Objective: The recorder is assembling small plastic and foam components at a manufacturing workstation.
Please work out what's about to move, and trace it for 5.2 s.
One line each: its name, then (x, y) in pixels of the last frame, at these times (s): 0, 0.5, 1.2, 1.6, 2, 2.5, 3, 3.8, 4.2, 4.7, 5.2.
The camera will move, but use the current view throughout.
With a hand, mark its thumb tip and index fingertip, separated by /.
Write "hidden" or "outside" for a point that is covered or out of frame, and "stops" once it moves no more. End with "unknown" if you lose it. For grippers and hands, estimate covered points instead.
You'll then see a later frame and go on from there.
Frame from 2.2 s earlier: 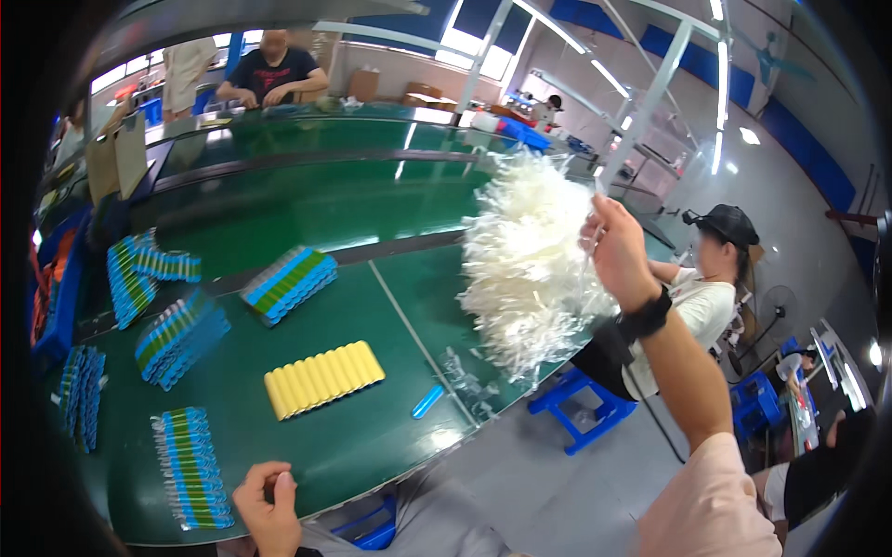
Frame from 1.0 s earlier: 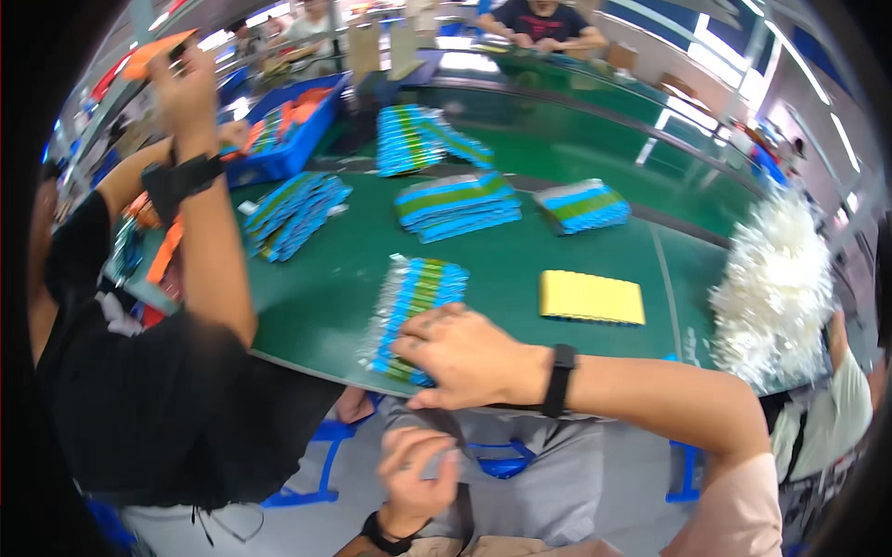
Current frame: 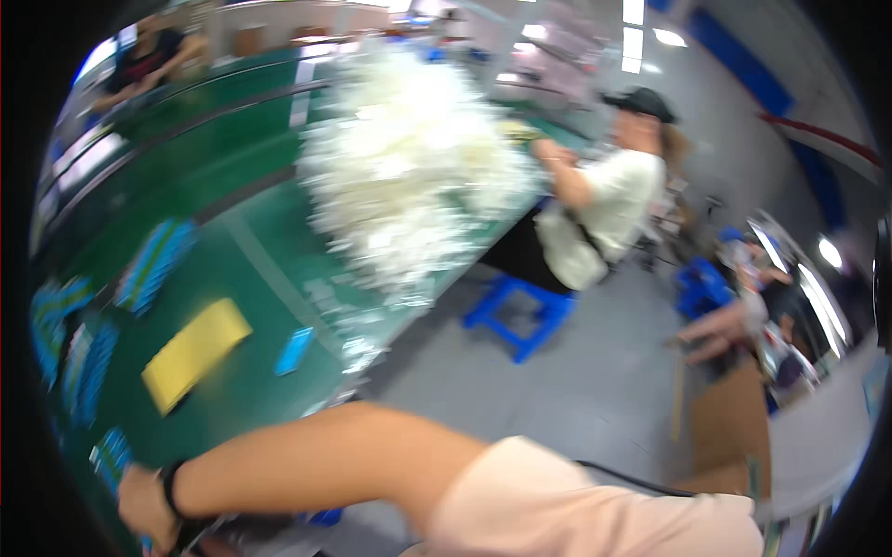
strip of wrapped yellow and blue-green files: (114, 462) (131, 502) (69, 344) hidden (109, 456) (240, 467) (238, 471) (238, 471) (238, 471) (249, 470) (259, 464)
small blue stick tool: (294, 351) (294, 351) (294, 351) (294, 351) (294, 351) (294, 351) (291, 364) hidden hidden (250, 397) (218, 453)
stack of blue-green file strips: (114, 465) (138, 504) (151, 485) (154, 483) (151, 497) stops
left hand: (182, 553)/(152, 547) (212, 551)/(174, 549) (194, 532)/(166, 521) (195, 527)/(166, 518) (179, 538)/(152, 499) (212, 492)/(190, 471) (229, 502)/(211, 489) (185, 473)/(181, 466) (196, 481)/(185, 469) (248, 508)/(238, 492) (247, 512)/(238, 493)
right hand: (170, 553)/(162, 536) (152, 523)/(156, 517) (47, 240)/(51, 273) unknown

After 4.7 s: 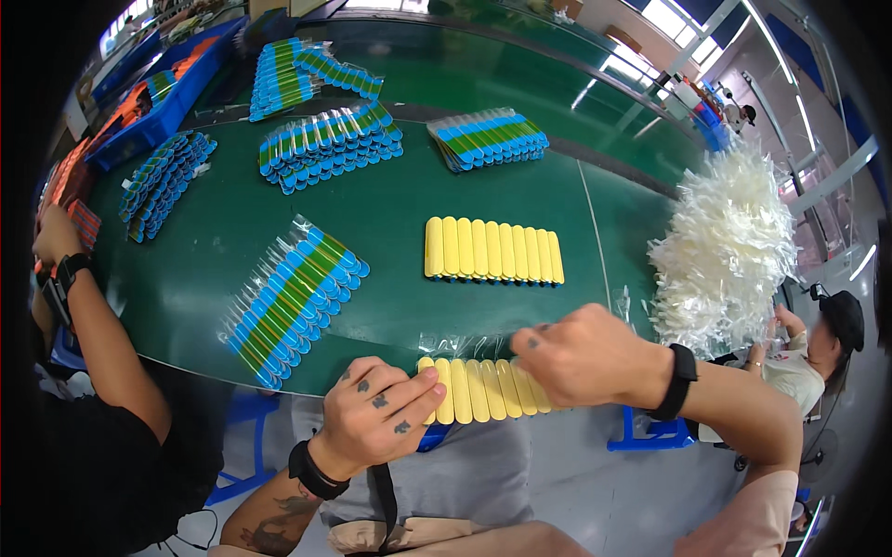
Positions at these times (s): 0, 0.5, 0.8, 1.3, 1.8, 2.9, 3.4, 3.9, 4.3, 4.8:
strip of wrapped yellow and blue-green files: (488, 389) (501, 392) (500, 387) (483, 329) (491, 351) (491, 337) (489, 344) (494, 352) (501, 349) (509, 521)
small blue stick tool: (537, 330) (438, 339) (567, 354) hidden hidden hidden hidden hidden hidden (591, 341)
left hand: (418, 404)/(438, 390) (410, 405)/(434, 390) (407, 401)/(428, 387) (437, 306)/(425, 320) (440, 313)/(422, 337) (437, 311)/(414, 335) (435, 313)/(409, 338) (436, 320)/(439, 313) (431, 369)/(451, 352) (429, 530)/(453, 531)
right hand: (530, 365)/(531, 347) (480, 358)/(462, 343) (582, 363)/(585, 353) (459, 341)/(468, 308) (444, 346)/(471, 337) (502, 344)/(537, 330) (491, 324)/(531, 330) (493, 357)/(525, 326) (557, 366)/(559, 344) (598, 484)/(593, 484)

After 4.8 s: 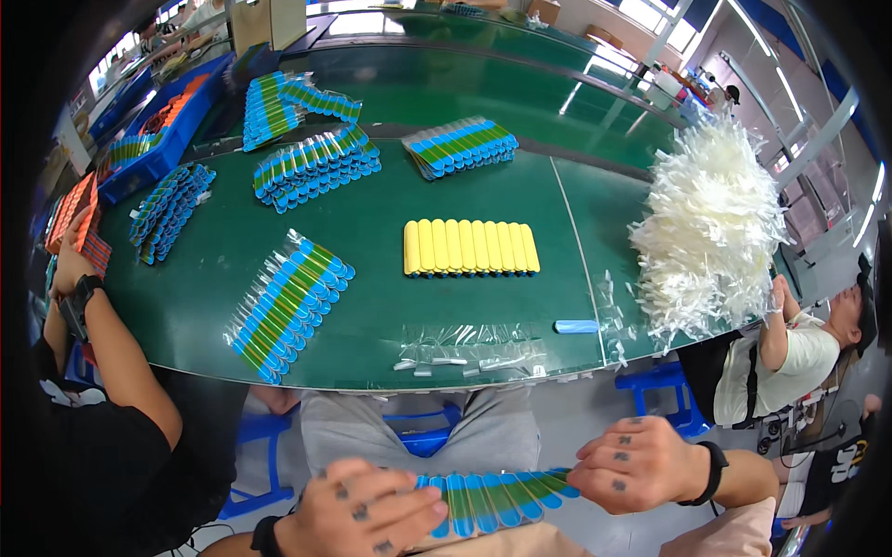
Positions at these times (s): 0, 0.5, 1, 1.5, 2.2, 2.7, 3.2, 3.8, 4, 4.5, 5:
strip of wrapped yellow and blue-green files: (491, 501) (465, 248) (462, 249) (452, 250) (473, 249) stops
clear plastic film strip: (471, 348) (471, 348) (471, 348) (471, 348) (471, 348) (426, 344) (601, 323) (674, 300) (749, 241) hidden hidden
stack of yellow file strips: (471, 248) (471, 248) (467, 255) (451, 256) (471, 255) stops
left hand: (415, 513)/(435, 511) (416, 237)/(410, 218) (417, 290)/(409, 212) (404, 325)/(401, 267) (434, 338)/(414, 274) (372, 310)/(391, 286) (367, 313)/(384, 292) (403, 337)/(406, 314) (398, 348)/(395, 323) (423, 347)/(417, 323) (424, 351)/(416, 330)
right hand: (585, 464)/(578, 463) (509, 227)/(511, 210) (493, 285)/(505, 224) (474, 304)/(465, 228) (505, 299)/(508, 225) (432, 349)/(437, 330) (569, 259)/(572, 258) (699, 236)/(684, 242) (785, 235)/(771, 233) (672, 259)/(687, 236) (487, 342)/(495, 340)

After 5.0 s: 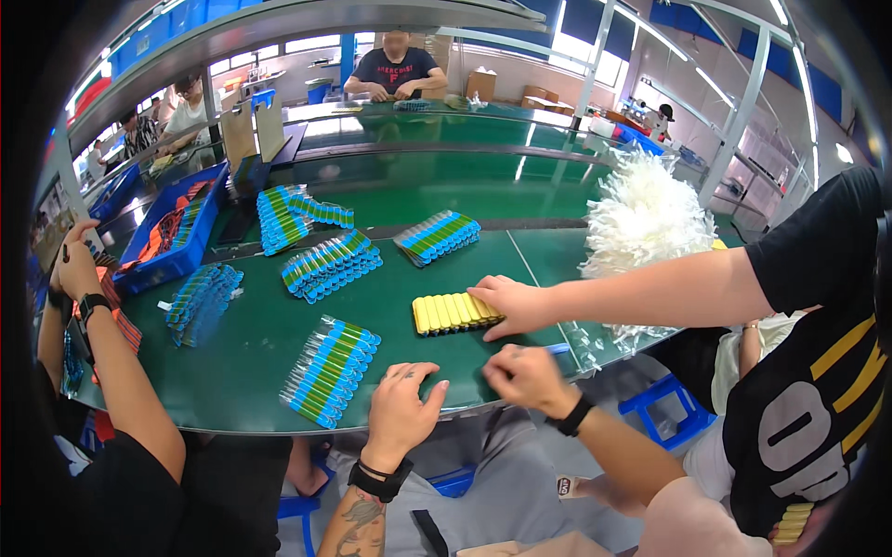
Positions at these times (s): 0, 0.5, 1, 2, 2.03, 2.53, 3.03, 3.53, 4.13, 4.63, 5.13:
strip of wrapped yellow and blue-green files: (332, 369) (332, 369) (332, 369) (332, 369) (332, 369) (331, 362) (326, 361) (330, 308) (349, 363) (469, 380) (473, 380)
small blue stick tool: (556, 348) (556, 348) (556, 348) (555, 315) stops
left hand: (443, 384)/(434, 371) (430, 393)/(429, 384) (332, 448)/(319, 433) (424, 441)/(420, 424) (419, 445)/(415, 429) (354, 459)/(328, 433) (352, 456)/(333, 429) (366, 440)/(337, 406) (352, 420)/(338, 387) (427, 397)/(427, 373) (441, 399)/(434, 376)
right hand: (488, 372)/(494, 370) (437, 397)/(442, 389) (342, 415)/(324, 383) (540, 321)/(548, 310) (531, 329)/(538, 314) (338, 411)/(324, 395) (335, 417)/(332, 400) (329, 300)/(324, 294) (380, 302)/(375, 287) (521, 368)/(506, 358) (532, 364)/(519, 348)

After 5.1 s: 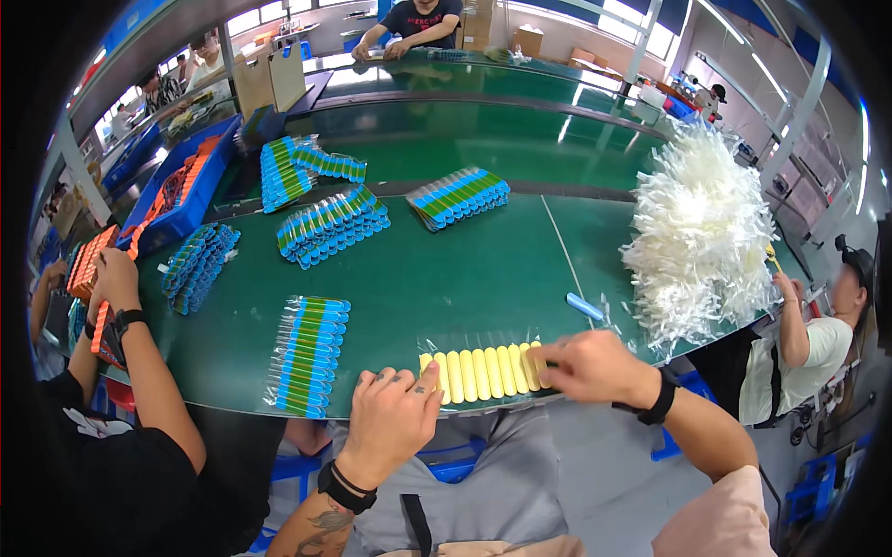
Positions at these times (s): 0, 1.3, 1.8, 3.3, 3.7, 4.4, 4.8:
strip of wrapped yellow and blue-green files: (481, 373) (489, 379) (485, 376) (480, 371) (481, 362) (504, 346) (521, 341)
small blue stick tool: (584, 306) (422, 350) (476, 343) hidden hidden hidden hidden
left hand: (438, 395)/(433, 367) (450, 400)/(435, 383) (451, 404)/(432, 385) (429, 394)/(433, 376) (426, 390)/(430, 371) (441, 373)/(437, 353) (448, 351)/(445, 352)
right hand: (551, 365)/(539, 343) (432, 353)/(437, 339) (490, 347)/(484, 343) (425, 353)/(425, 345) (565, 321)/(566, 318) (573, 318)/(573, 314) (563, 315)/(556, 286)

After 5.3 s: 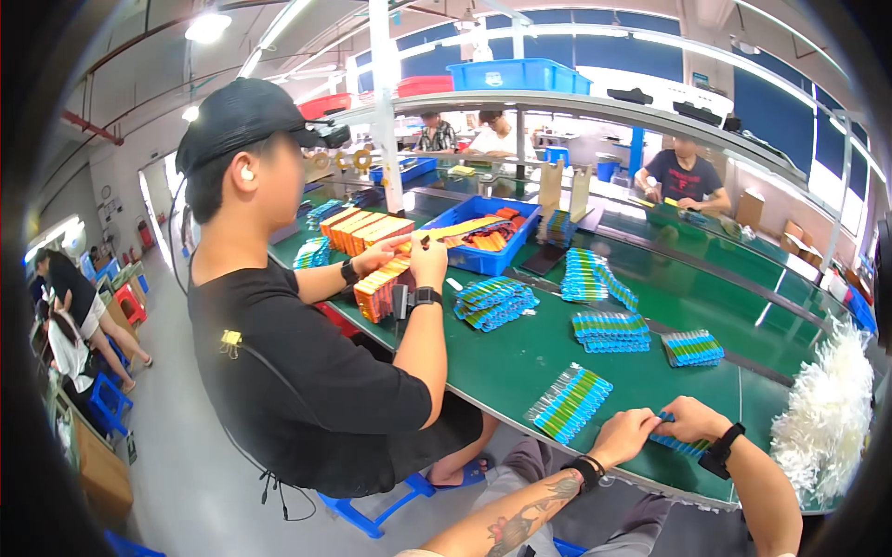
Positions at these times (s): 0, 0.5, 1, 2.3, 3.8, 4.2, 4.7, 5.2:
left hand: (656, 417)/(649, 425) (654, 419)/(647, 429) (653, 423)/(650, 425) (652, 424)/(648, 427) (649, 414)/(650, 413) (659, 448)/(661, 424) (661, 448)/(660, 424) (668, 451)/(667, 433)
right hand: (655, 435)/(661, 427) (654, 444)/(660, 431) (652, 446)/(662, 432) (674, 440)/(688, 437) (688, 427)/(705, 420) (656, 374)/(666, 359) (557, 287)/(560, 239) (548, 284)/(541, 228)

